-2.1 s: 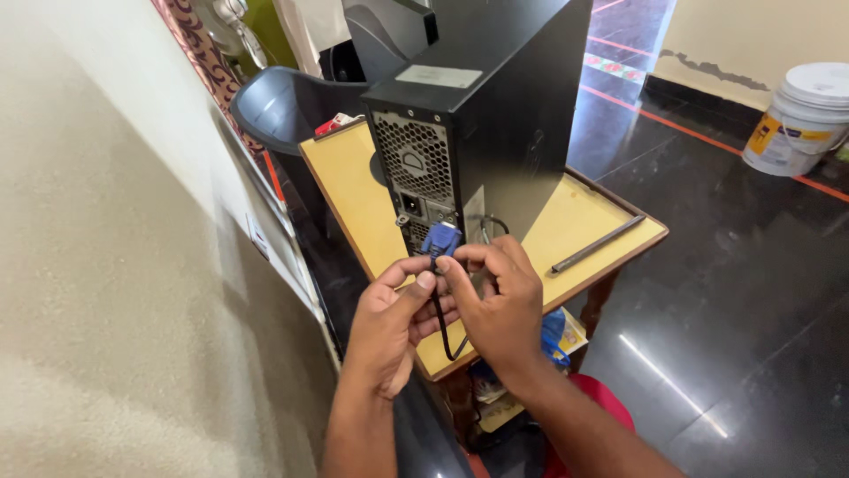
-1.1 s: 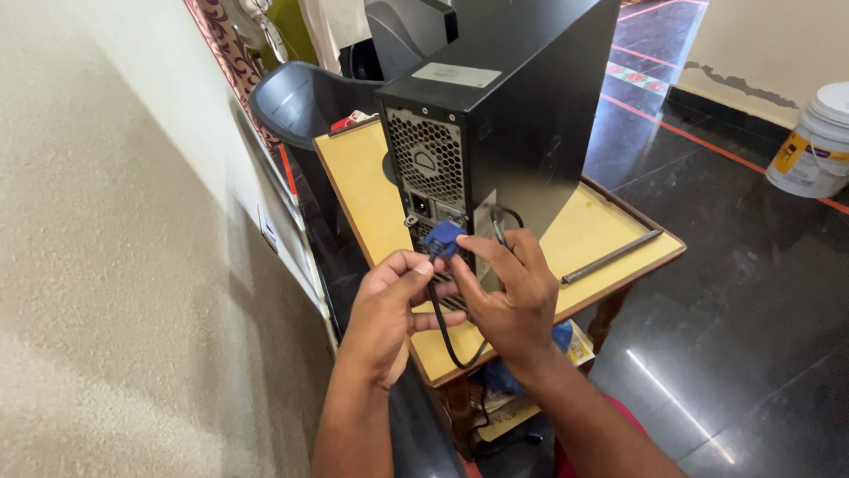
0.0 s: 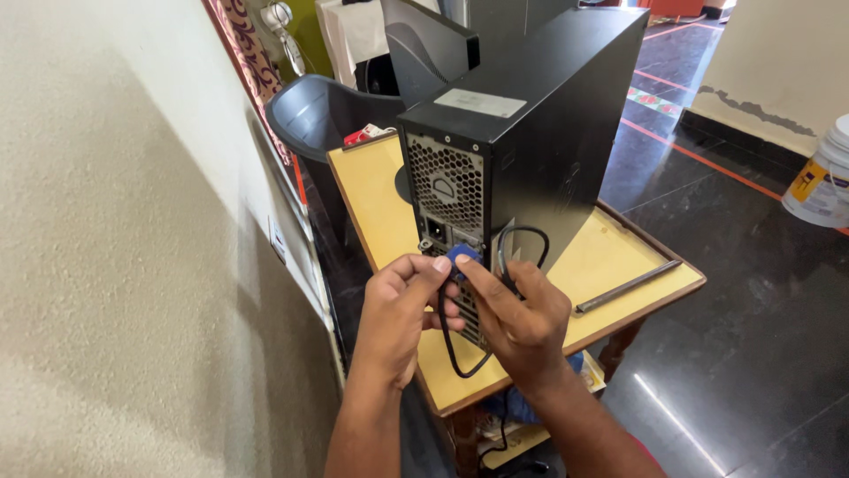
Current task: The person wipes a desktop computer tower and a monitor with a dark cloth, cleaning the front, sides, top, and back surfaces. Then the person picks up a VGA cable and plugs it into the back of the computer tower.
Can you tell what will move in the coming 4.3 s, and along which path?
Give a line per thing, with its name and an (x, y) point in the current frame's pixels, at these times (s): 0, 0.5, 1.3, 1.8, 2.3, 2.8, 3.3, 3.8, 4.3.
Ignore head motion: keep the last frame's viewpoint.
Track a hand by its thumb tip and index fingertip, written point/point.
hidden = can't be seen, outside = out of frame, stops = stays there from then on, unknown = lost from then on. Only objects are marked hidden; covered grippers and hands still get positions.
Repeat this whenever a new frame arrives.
black VGA cable with blue connector: (462, 259) (463, 259) (449, 272) (456, 285) stops
left hand: (442, 259)/(447, 272) (446, 262)/(455, 274) (440, 277)/(447, 290) (450, 292)/(443, 290) (450, 294)/(442, 281) (453, 295)/(446, 282) (460, 295)/(451, 282) stops
right hand: (477, 279)/(466, 255) (478, 280)/(469, 253) (506, 294)/(510, 277) (508, 305)/(509, 293) (500, 315)/(499, 302) (499, 315)/(498, 303) (494, 316)/(493, 303) (491, 317)/(488, 305) (482, 319)/(481, 308)

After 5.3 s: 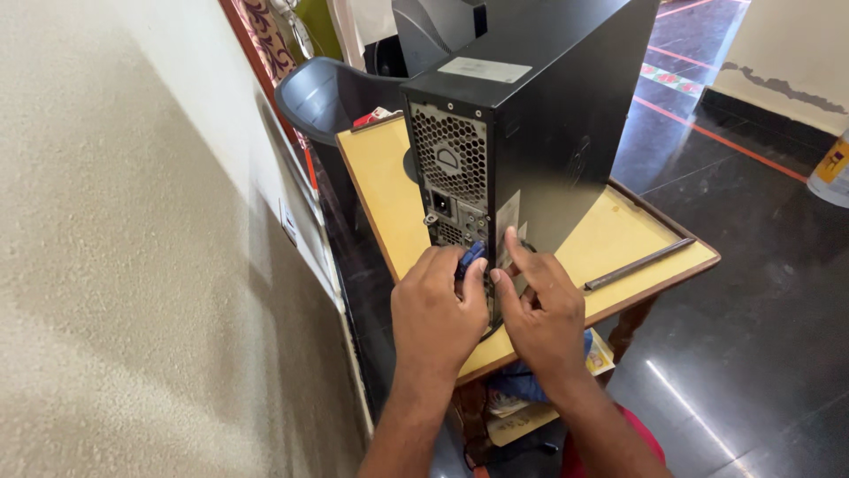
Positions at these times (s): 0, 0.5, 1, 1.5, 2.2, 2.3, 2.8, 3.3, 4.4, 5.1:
black VGA cable with blue connector: (472, 254) (473, 254) (474, 261) (473, 253) (477, 251) (478, 250) (485, 248) stops
right hand: (495, 274)/(509, 229) (495, 277)/(513, 230) (485, 281)/(525, 220) (488, 278)/(517, 226) (567, 155)/(572, 77) (563, 146)/(553, 52) (551, 122)/(537, 64) (562, 131)/(542, 52) (565, 138)/(548, 51) (561, 141)/(551, 47)

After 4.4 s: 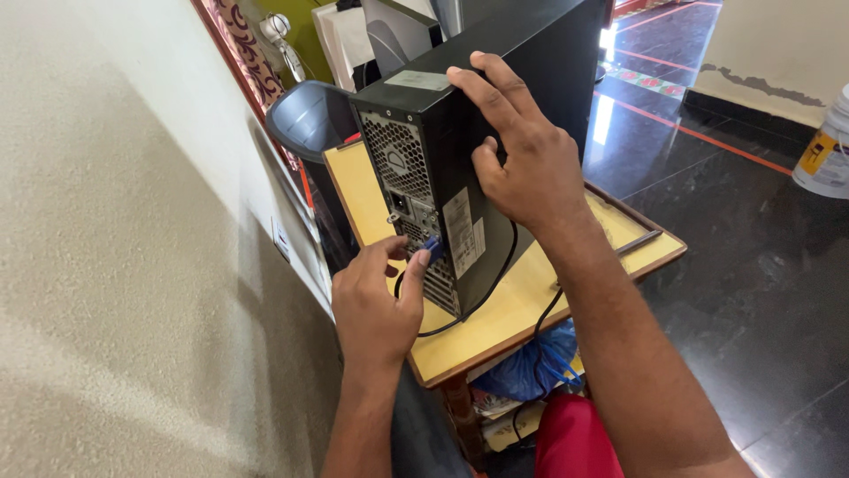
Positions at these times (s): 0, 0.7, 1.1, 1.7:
right hand: (491, 143)/(457, 67) (488, 146)/(459, 63) (490, 149)/(459, 63) (529, 136)/(483, 104)

